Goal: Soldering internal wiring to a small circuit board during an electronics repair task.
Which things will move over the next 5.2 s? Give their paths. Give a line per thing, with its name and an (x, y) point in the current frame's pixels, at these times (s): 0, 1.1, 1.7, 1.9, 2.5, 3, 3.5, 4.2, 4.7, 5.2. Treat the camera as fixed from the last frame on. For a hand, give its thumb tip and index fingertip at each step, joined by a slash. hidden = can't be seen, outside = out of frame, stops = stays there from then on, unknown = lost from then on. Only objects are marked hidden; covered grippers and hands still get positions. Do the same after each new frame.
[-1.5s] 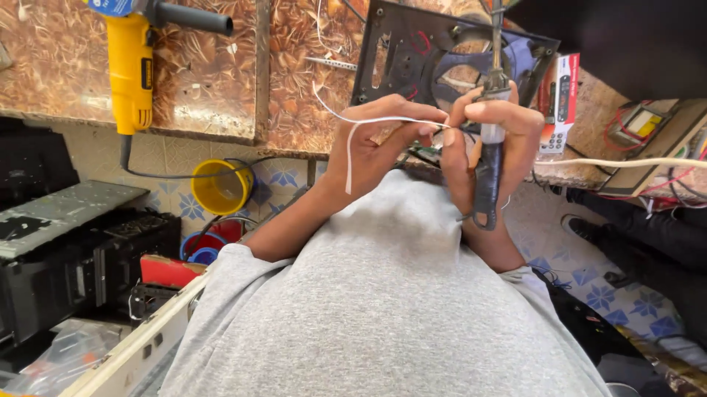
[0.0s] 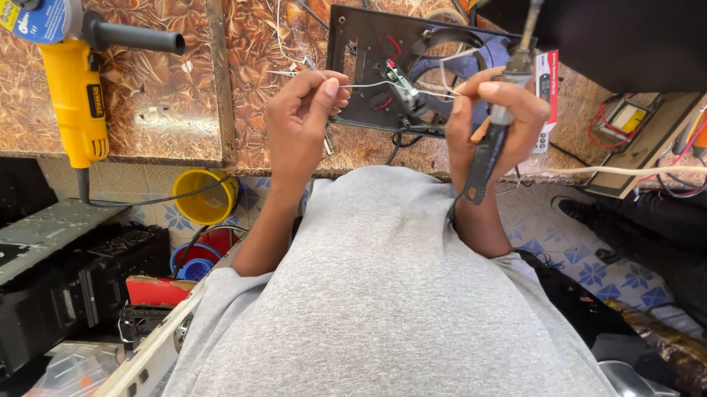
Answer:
soldering iron: (513, 79) (503, 96) (495, 93) (487, 86) (474, 30) (528, 66) (706, 150) outside outside outside
thin white wire: (387, 84) (431, 110) (449, 114) (443, 113) (405, 121) (451, 123) (602, 150) outside outside outside
left hand: (333, 83)/(346, 82) (443, 107)/(438, 120) (436, 118)/(447, 123) (425, 121)/(440, 122) (399, 126)/(399, 142) (448, 129)/(443, 144) (602, 152)/(589, 157) outside outside outside
right hand: (465, 97)/(489, 95) (462, 96)/(476, 109) (472, 103)/(462, 116) (466, 99)/(456, 110) (448, 53)/(457, 61) (488, 105)/(499, 99) (634, 163)/(661, 167) outside outside outside

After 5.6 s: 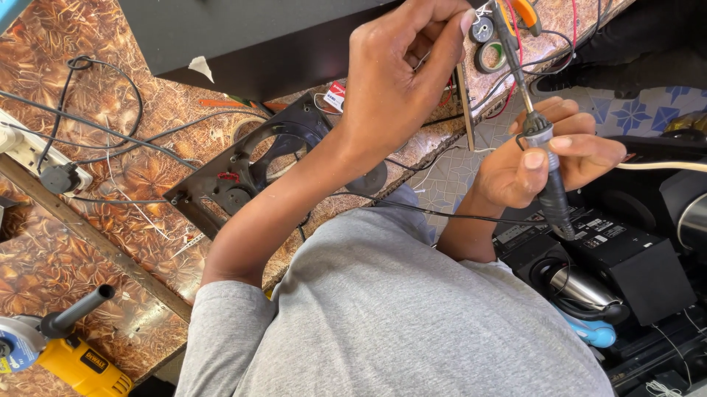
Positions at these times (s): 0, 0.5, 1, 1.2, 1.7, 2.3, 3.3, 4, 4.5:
soldering iron: (537, 131) (535, 129) (537, 128) (539, 129) (538, 130) (535, 131) (493, 158) (145, 209) (183, 278)
thin white wire: (423, 57) (422, 59) (423, 58) (423, 60) (424, 60) (422, 63) (394, 142) (183, 326) (196, 306)
left hand: (463, 19)/(470, 36) (463, 18)/(467, 36) (463, 17)/(467, 38) (465, 18)/(469, 38) (463, 20)/(469, 37) (461, 22)/(464, 42) (381, 148)/(388, 158) (188, 346)/(205, 340) (197, 309)/(216, 307)
right hand: (538, 148)/(559, 146) (538, 147)/(559, 141) (541, 147)/(561, 143) (541, 147)/(562, 144) (541, 146)/(560, 144) (541, 146)/(559, 143) (485, 196)/(507, 164) (170, 223)/(153, 217) (209, 300)/(191, 304)

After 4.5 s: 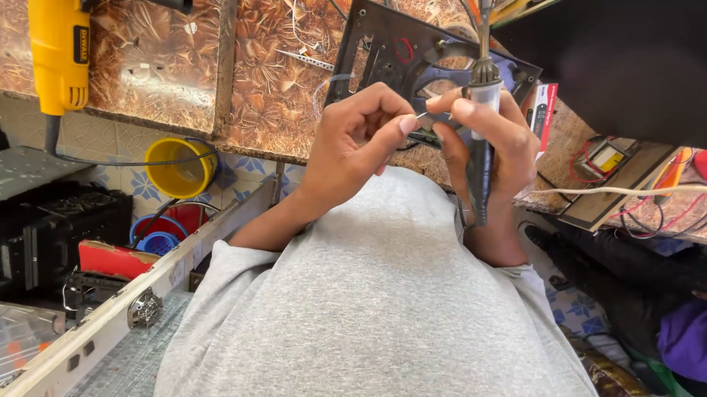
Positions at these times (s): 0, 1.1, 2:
soldering iron: (484, 84) (568, 100) (532, 77)
thin white wire: (420, 116) outside outside
small green circuit board: hidden (438, 53) (450, 31)
left hand: (411, 118)/(409, 133) outside outside
right hand: (441, 123)/(459, 111) (535, 130)/(550, 113) (512, 97)/(518, 85)

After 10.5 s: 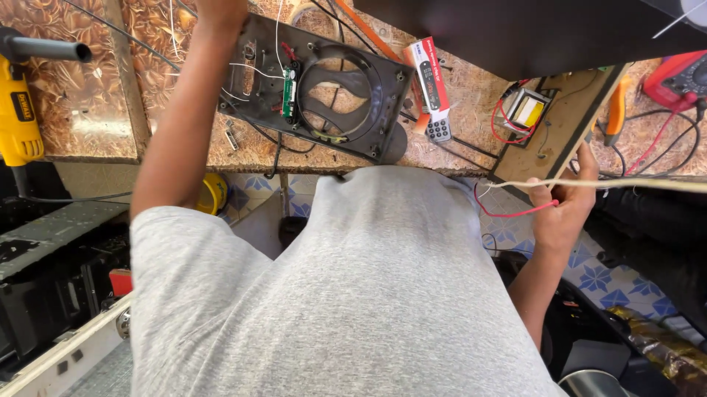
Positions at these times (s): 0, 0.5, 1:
wooden panel with transformer: (549, 127) (559, 131) (516, 115)
red cable: (508, 214) (510, 198) (511, 289)
right hand: (533, 175)/(576, 137) (548, 173)/(581, 141) (641, 340)/(612, 334)

